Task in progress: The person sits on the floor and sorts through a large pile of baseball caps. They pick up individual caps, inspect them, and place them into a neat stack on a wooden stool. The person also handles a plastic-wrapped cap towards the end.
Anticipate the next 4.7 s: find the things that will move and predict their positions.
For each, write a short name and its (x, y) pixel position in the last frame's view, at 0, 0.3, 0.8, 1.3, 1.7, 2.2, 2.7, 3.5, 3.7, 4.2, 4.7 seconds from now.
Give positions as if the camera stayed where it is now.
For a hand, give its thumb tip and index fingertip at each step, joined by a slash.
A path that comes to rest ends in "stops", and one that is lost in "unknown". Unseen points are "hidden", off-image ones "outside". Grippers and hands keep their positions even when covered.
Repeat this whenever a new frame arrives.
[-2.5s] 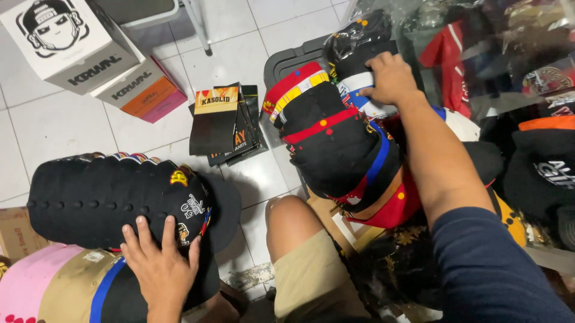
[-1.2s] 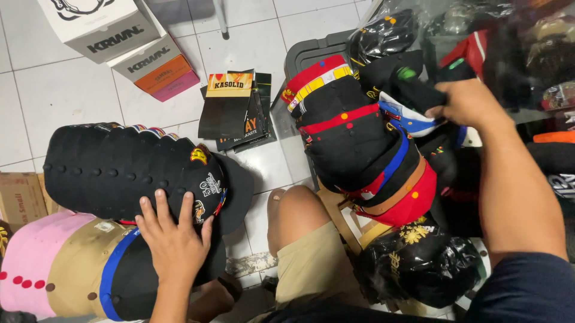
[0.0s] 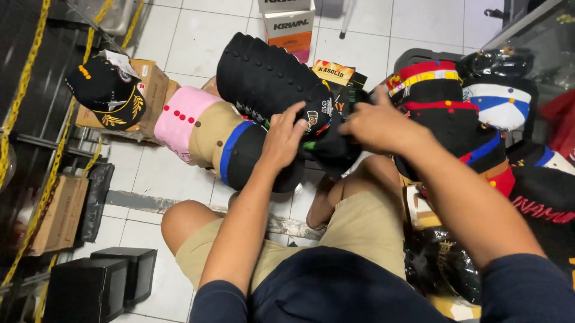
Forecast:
black cap with green logo: (337, 144) (327, 126) (338, 132) (319, 172) (312, 174) (321, 111) hidden hidden hidden hidden hidden
black cap with yellow cat and other patches: (319, 108) (319, 108) (319, 108) (318, 112) (392, 102) (361, 121) (335, 116) (333, 114) (329, 112) (328, 111) (327, 104)
stack of black caps: (268, 79) (268, 79) (268, 79) (268, 79) (268, 79) (268, 79) (268, 79) (281, 81) (276, 79) (271, 78) (265, 80)
stack of pink, tan, blue and black caps: (220, 139) (220, 139) (220, 139) (220, 139) (220, 139) (220, 139) (220, 139) (220, 139) (220, 139) (220, 139) (247, 145)
left hand: (307, 127)/(304, 106) (317, 141)/(308, 126) (326, 153)/(314, 139) (307, 199)/(303, 190) (296, 201)/(289, 192) (322, 127)/(310, 118) (317, 131)/(292, 100) (244, 71)/(244, 61) (239, 70)/(238, 59) (239, 81)/(209, 44) (292, 180)/(259, 144)
right hand: (360, 134)/(354, 135) (330, 122)/(339, 108) (347, 143)/(357, 141) (352, 131)/(345, 128) (390, 118)/(379, 109) (380, 136)/(375, 134) (340, 133)/(349, 131) (343, 136)/(350, 126) (339, 132)/(347, 124) (336, 131)/(355, 99) (331, 133)/(354, 105)

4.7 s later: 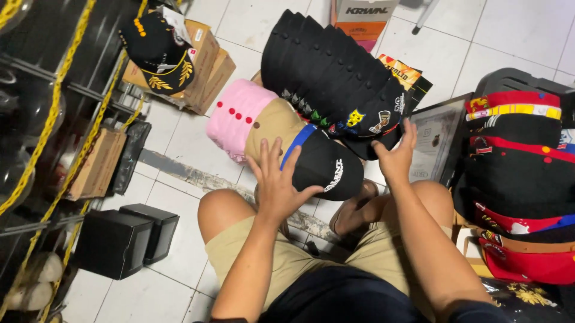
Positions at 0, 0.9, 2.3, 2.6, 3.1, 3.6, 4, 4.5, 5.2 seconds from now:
black cap with yellow cat and other patches: (377, 115) (369, 117) (364, 125) (362, 127) (358, 129) (362, 134) stops
stack of pink, tan, blue and black caps: (283, 142) (264, 142) (262, 136) (256, 138) (262, 146) stops
left hand: (323, 191)/(298, 147) (228, 121)/(229, 116) (211, 106)/(213, 107) (196, 107)/(199, 104) (192, 132)/(182, 115) (350, 233)/(343, 204) (339, 247)/(341, 231) (323, 240)/(325, 226) (325, 241)/(324, 227)
right hand: (372, 145)/(405, 120) (287, 187)/(324, 145) (344, 142)/(387, 123) (345, 143)/(390, 123) (351, 156)/(391, 134) (333, 211)/(338, 191) (339, 248)/(336, 240) (358, 241)/(358, 232) (494, 223)/(558, 223)

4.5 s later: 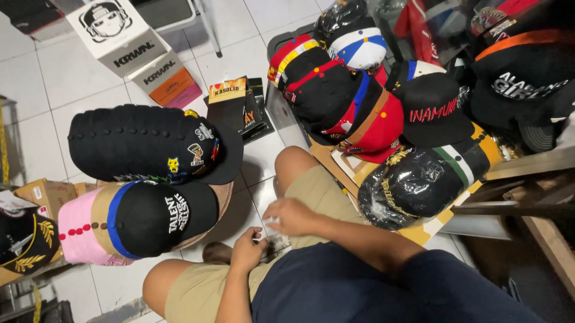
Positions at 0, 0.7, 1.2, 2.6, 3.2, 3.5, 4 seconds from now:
left hand: (264, 244)/(260, 233) (263, 243)/(258, 234) (264, 245)/(258, 235) (269, 245)/(263, 235) (269, 247)/(264, 237) (248, 253)/(238, 243) (202, 266)/(186, 267)
right hand: (272, 223)/(268, 217) (346, 131)/(373, 99) (326, 135)/(318, 104) (291, 193)/(288, 167) (293, 192)/(290, 168) (292, 196)/(289, 171) (278, 189)/(274, 169)

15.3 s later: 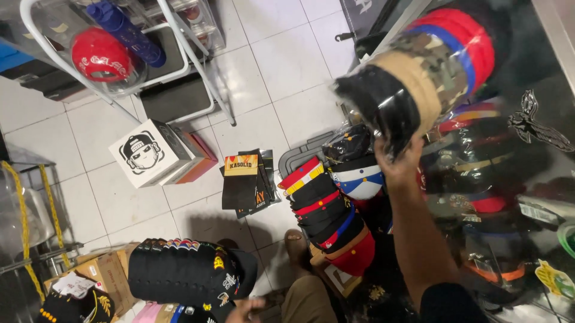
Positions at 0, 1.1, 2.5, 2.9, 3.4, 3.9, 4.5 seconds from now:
plastic-wrapped stack of caps: (422, 72) (286, 229) outside outside outside outside outside
left hand: (263, 311)/(267, 293) (256, 278)/(241, 247) outside/(236, 321) outside/(229, 317) outside/(239, 309) (270, 311)/(274, 307) (275, 316)/(270, 307)
right hand: (419, 127)/(403, 129) (346, 229)/(345, 246) (300, 279)/(273, 273) (274, 304)/(273, 295) (271, 316)/(269, 304) (280, 300)/(282, 295) (282, 307)/(286, 302)

